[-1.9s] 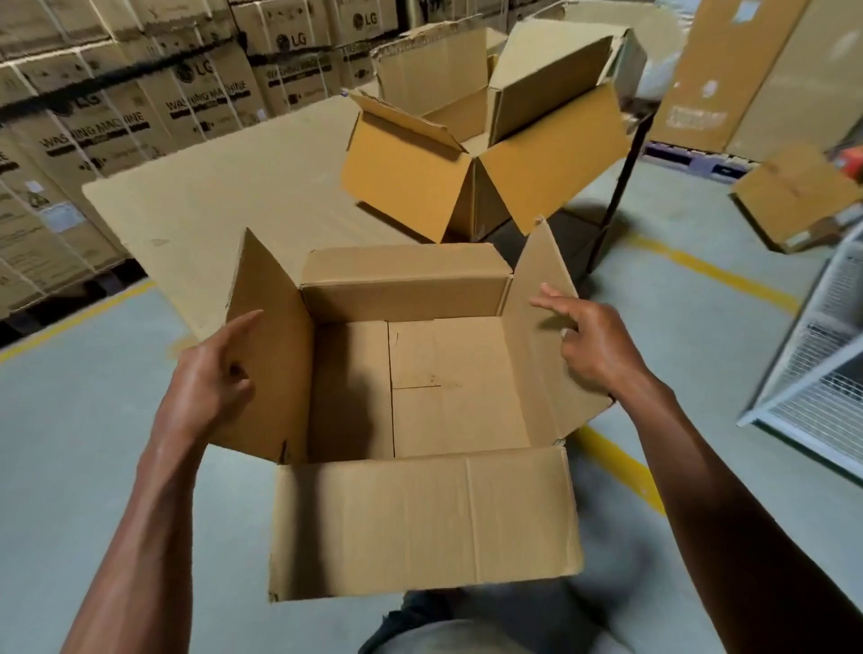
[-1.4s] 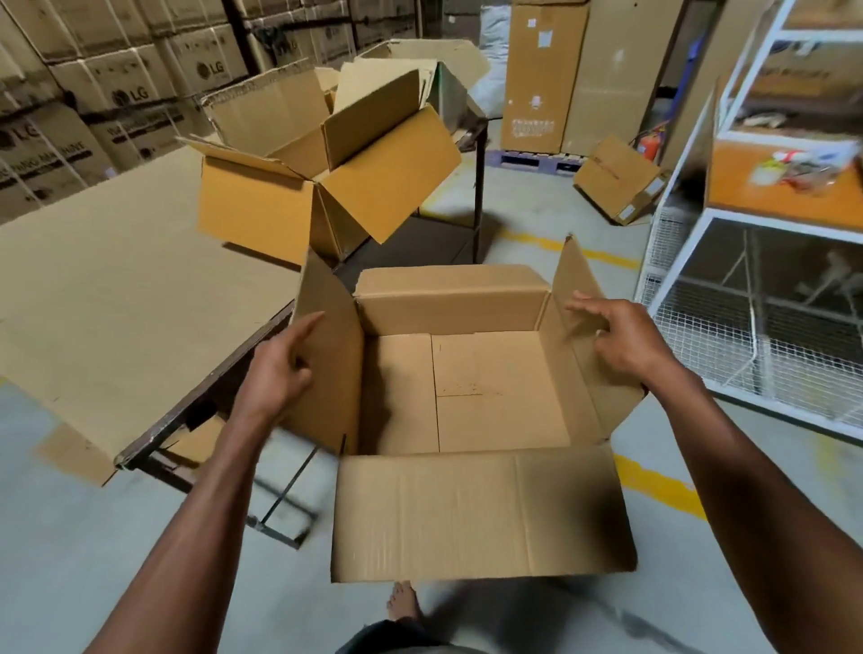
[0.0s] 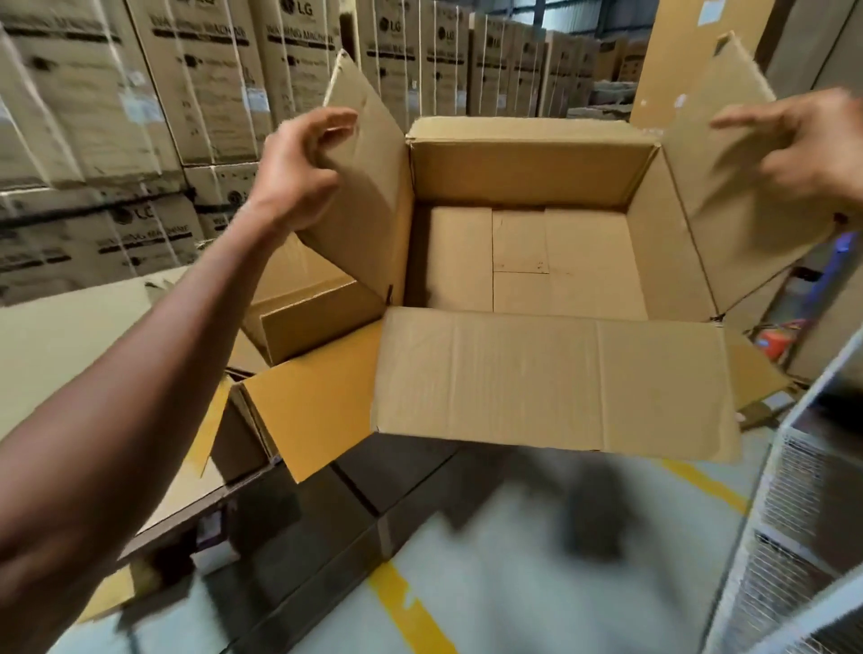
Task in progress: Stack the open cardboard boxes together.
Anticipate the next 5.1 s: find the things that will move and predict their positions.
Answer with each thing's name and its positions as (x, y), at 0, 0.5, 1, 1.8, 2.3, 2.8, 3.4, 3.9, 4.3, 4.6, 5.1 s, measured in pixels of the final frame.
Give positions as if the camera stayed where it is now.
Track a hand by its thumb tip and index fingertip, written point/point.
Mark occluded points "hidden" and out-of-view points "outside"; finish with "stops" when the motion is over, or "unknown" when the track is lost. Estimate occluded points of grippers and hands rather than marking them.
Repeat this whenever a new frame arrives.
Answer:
wide shallow brown cardboard box: (533, 256) (402, 177) (302, 210) (308, 306) (308, 324) (311, 340) (309, 339) (305, 311) stops
right hand: (768, 169)/(710, 122) (525, 9)/outside (405, 122)/(377, 102) (396, 205)/(371, 201) (401, 240)/(378, 238) (400, 261)/(379, 258) (419, 267)/(406, 263) (421, 240)/(413, 236) (461, 246)/(455, 232) (513, 282)/(507, 269) (579, 301)/(573, 291)

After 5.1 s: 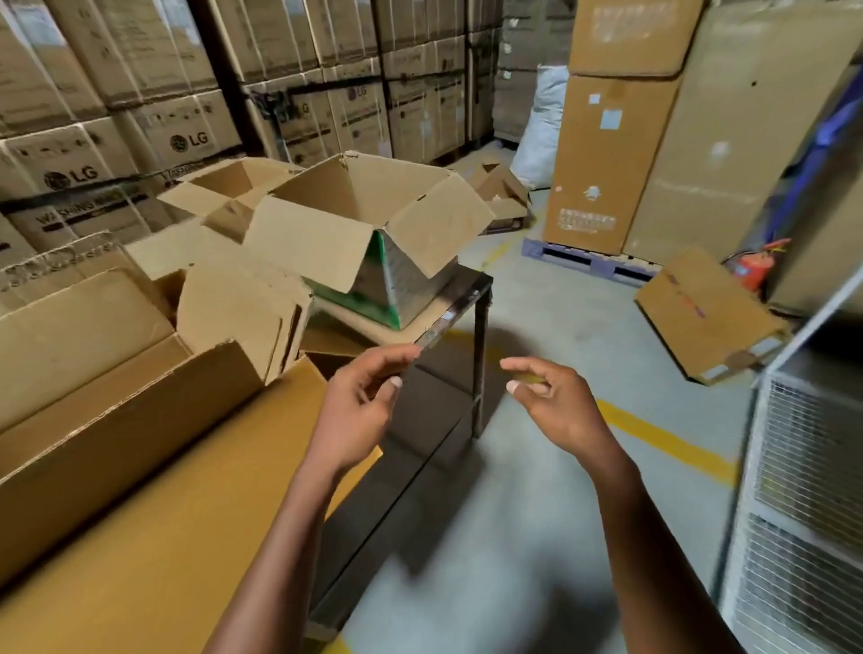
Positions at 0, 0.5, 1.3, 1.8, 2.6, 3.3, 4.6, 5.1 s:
deep cardboard box with green print: (371, 229) (371, 229) (371, 229) (371, 229) (371, 229) (371, 229) (375, 193) (411, 173)
left hand: (396, 382)/(419, 351) (480, 316)/(487, 285) (486, 233)/(483, 216) (475, 226)/(461, 219) (467, 233)/(459, 229) (496, 220)/(487, 224) (456, 146)/(421, 132) (502, 114)/(473, 98)
right hand: (512, 383)/(500, 364) (542, 310)/(530, 295) (513, 202)/(503, 193) (464, 150)/(460, 146) (325, 134)/(319, 132) (313, 176)/(308, 179) (317, 114)/(313, 116) (343, 86)/(342, 78)

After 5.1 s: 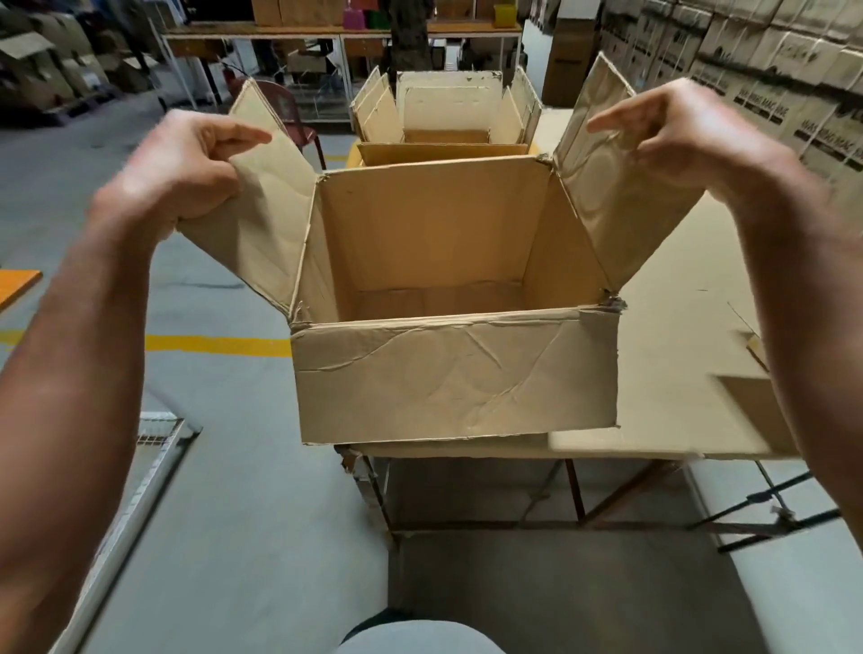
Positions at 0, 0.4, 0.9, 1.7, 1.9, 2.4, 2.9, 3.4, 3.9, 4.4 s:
deep cardboard box with green print: (448, 283) (302, 305) (130, 331) (193, 294) (196, 268) (214, 218) (246, 192) (260, 178) (234, 160) (196, 130)
left hand: (226, 183)/(263, 127) outside/(18, 169) outside (41, 249)/(66, 216) (60, 226)/(80, 194) (114, 167)/(139, 147) (185, 134)/(205, 120) (230, 120)/(247, 111) (230, 94)/(242, 87) (215, 53)/(219, 39)
right hand: (655, 155)/(596, 112) (460, 165)/(419, 118) (239, 206)/(207, 169) (248, 223)/(236, 198) (249, 207)/(241, 181) (258, 171)/(258, 152) (278, 160)/(283, 143) (269, 154)/(284, 140) (211, 144)/(231, 132) (133, 94)/(158, 80)

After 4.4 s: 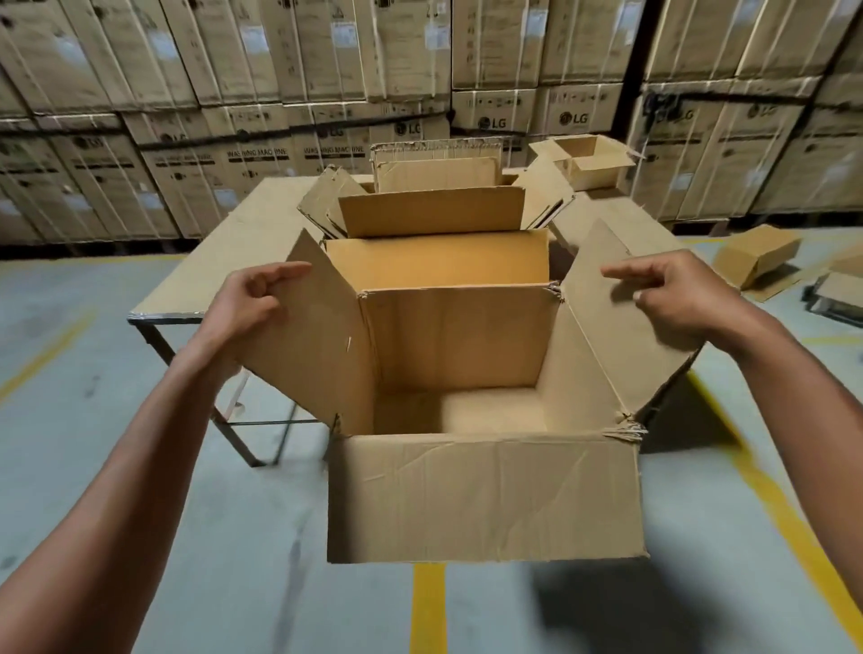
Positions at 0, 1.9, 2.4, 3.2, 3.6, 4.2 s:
deep cardboard box with green print: (472, 398) hidden (430, 78) (433, 171) (433, 183) (434, 188)

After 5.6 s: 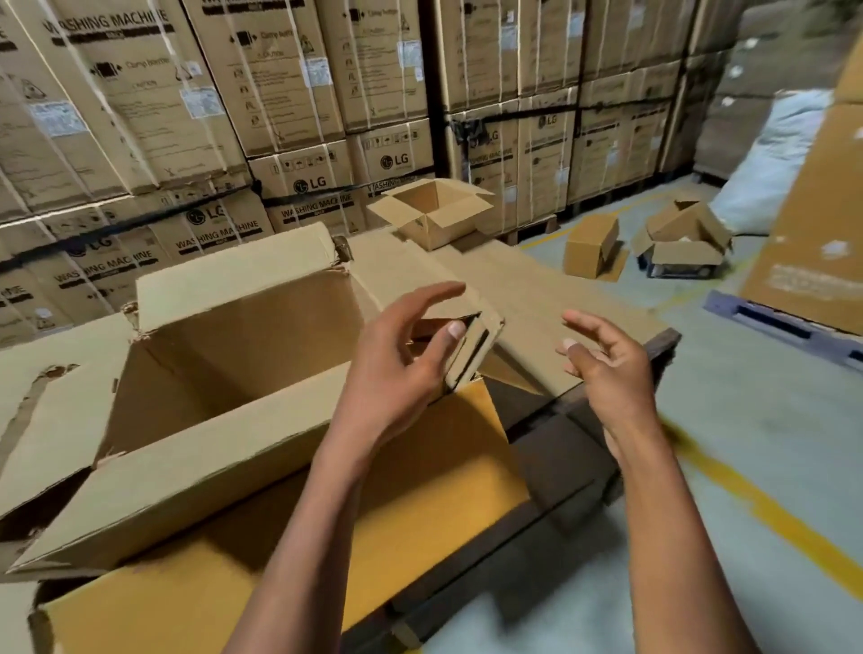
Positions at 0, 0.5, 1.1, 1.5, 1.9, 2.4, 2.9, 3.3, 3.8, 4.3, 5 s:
left hand: (461, 320)/(464, 281) (700, 372)/(701, 345) (711, 301)/(710, 289) (716, 247)/(708, 236) (676, 220)/(665, 215) (582, 183)/(573, 179) (521, 167)/(513, 169) (481, 177)/(474, 176) (468, 202)/(456, 197) (466, 183)/(451, 172) (464, 184)/(444, 173)
right hand: (564, 343)/(564, 311) (763, 384)/(752, 360) (775, 307)/(766, 291) (753, 242)/(748, 228) (697, 212)/(688, 206) (598, 186)/(591, 182) (525, 171)/(521, 169) (474, 167)/(473, 165) (440, 168)/(438, 167) (414, 177)/(405, 177) (413, 171)/(407, 167)

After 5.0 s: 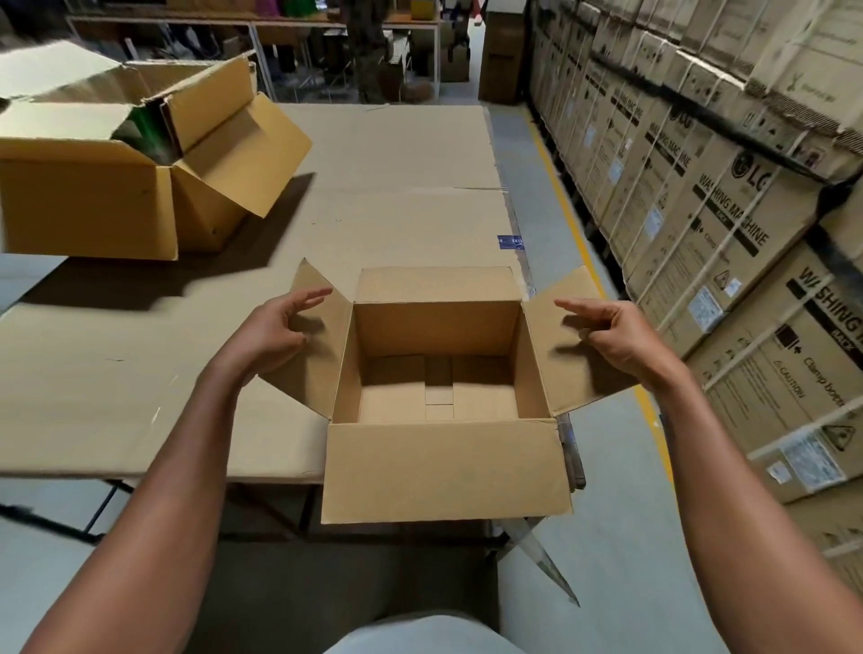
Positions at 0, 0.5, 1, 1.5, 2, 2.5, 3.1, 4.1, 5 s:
small brown cardboard box: (438, 384) (397, 417) (208, 605) outside outside outside outside outside outside
left hand: (296, 339)/(329, 285) (215, 418)/(230, 354) outside outside outside outside outside outside outside
right hand: (590, 345)/(558, 303) (546, 335)/(501, 294) (324, 437)/(259, 409) outside outside outside outside outside outside

